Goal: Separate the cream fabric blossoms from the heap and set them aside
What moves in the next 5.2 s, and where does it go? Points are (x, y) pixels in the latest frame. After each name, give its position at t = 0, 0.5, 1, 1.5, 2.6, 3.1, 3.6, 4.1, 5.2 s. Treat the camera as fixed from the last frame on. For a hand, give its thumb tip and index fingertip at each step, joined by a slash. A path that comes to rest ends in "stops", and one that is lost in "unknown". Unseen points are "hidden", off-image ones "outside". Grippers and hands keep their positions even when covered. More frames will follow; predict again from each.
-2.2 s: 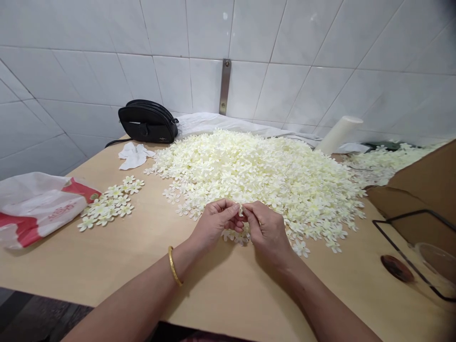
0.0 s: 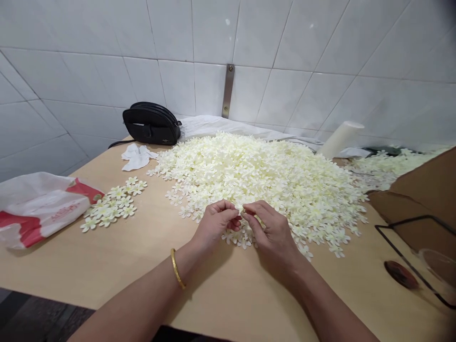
right hand: (251, 215)/(242, 211) (253, 213)/(247, 218) (253, 209)/(251, 215) (270, 203)/(263, 200) (260, 207)/(255, 213) (264, 205)/(256, 200) (253, 213)/(247, 218) (252, 213)/(244, 217) (279, 198)/(274, 202)

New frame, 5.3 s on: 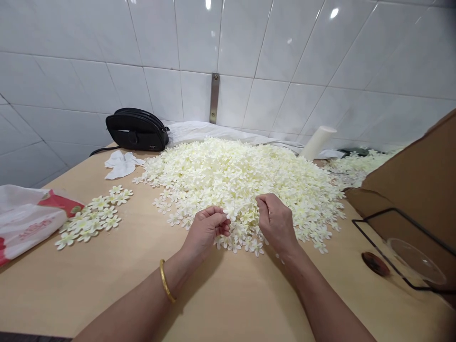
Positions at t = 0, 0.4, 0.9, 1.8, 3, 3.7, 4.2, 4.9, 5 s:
right hand: (262, 202)/(256, 206) (238, 220)/(229, 215) (244, 215)/(235, 213) (245, 214)/(238, 207) (239, 219)/(230, 216) (241, 221)/(233, 224) (242, 216)/(242, 225) (265, 200)/(259, 203) (257, 203)/(251, 204)

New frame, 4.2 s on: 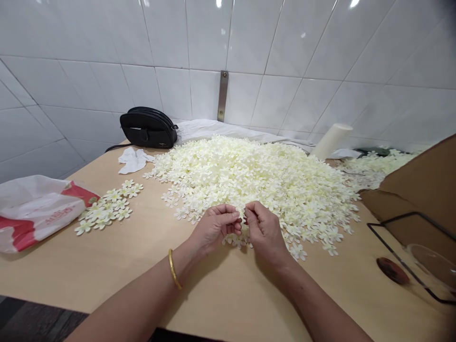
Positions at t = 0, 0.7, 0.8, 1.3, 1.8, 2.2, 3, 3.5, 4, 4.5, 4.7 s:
right hand: (247, 212)/(247, 221) (271, 196)/(265, 200) (263, 199)/(257, 201) (246, 213)/(237, 211) (248, 216)/(239, 217) (248, 211)/(241, 215) (249, 212)/(242, 212) (249, 213)/(240, 215) (249, 213)/(242, 218) (251, 209)/(246, 215) (267, 200)/(262, 204)

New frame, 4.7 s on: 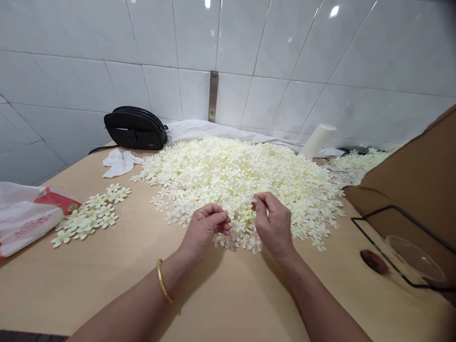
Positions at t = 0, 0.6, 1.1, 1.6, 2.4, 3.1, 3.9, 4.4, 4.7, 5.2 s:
right hand: (258, 201)/(253, 205) (241, 209)/(235, 209) (239, 211)/(234, 218) (239, 211)/(234, 218) (256, 198)/(250, 199) (236, 215)/(225, 212) (235, 218)/(223, 226) (234, 219)/(221, 225) (236, 214)/(226, 214) (239, 214)/(229, 211)

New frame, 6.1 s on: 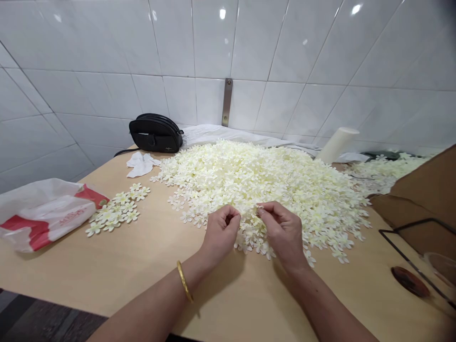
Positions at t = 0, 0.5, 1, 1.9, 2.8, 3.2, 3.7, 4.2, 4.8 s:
small stack of cream fabric blossoms: (242, 215) (221, 202) (247, 212) (241, 213) (244, 216) (245, 214) (239, 212) (239, 211) (244, 209)
left hand: (241, 216)/(239, 224) (220, 201)/(217, 207) (244, 210)/(245, 220) (243, 217)/(243, 220) (245, 218)/(244, 221) (240, 217)/(240, 220) (236, 217)/(236, 219) (238, 213)/(237, 216) (241, 211)/(242, 212)
right hand: (261, 211)/(258, 213) (267, 206)/(265, 206) (258, 216)/(249, 212) (249, 220)/(238, 218) (251, 218)/(243, 226) (255, 214)/(252, 222) (277, 203)/(270, 204) (261, 207)/(252, 200) (254, 210)/(253, 219)

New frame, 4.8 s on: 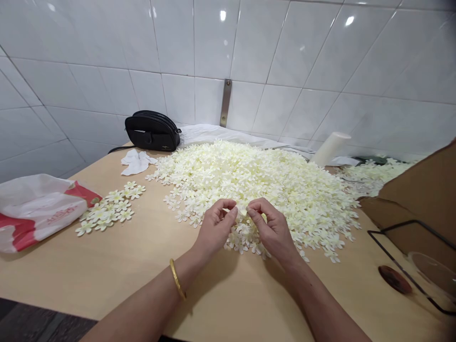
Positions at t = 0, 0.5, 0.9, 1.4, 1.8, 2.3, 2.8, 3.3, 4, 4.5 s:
small stack of cream fabric blossoms: (241, 209) (238, 210) (242, 213) (240, 217) (242, 216) (237, 217) (242, 215) (236, 212) (236, 198) (151, 199)
left hand: (239, 211)/(239, 212) (238, 211)/(234, 216) (242, 215)/(242, 218) (242, 218)/(240, 218) (241, 213)/(236, 216) (240, 218)/(237, 215) (245, 220)/(243, 222) (238, 213)/(233, 218) (237, 197)/(237, 199) (154, 199)/(158, 202)
right hand: (251, 210)/(250, 219) (254, 209)/(251, 216) (247, 217)/(244, 215) (249, 219)/(243, 223) (250, 215)/(248, 223) (245, 226)/(238, 225) (249, 217)/(249, 229) (257, 211)/(253, 216) (261, 207)/(258, 207) unknown

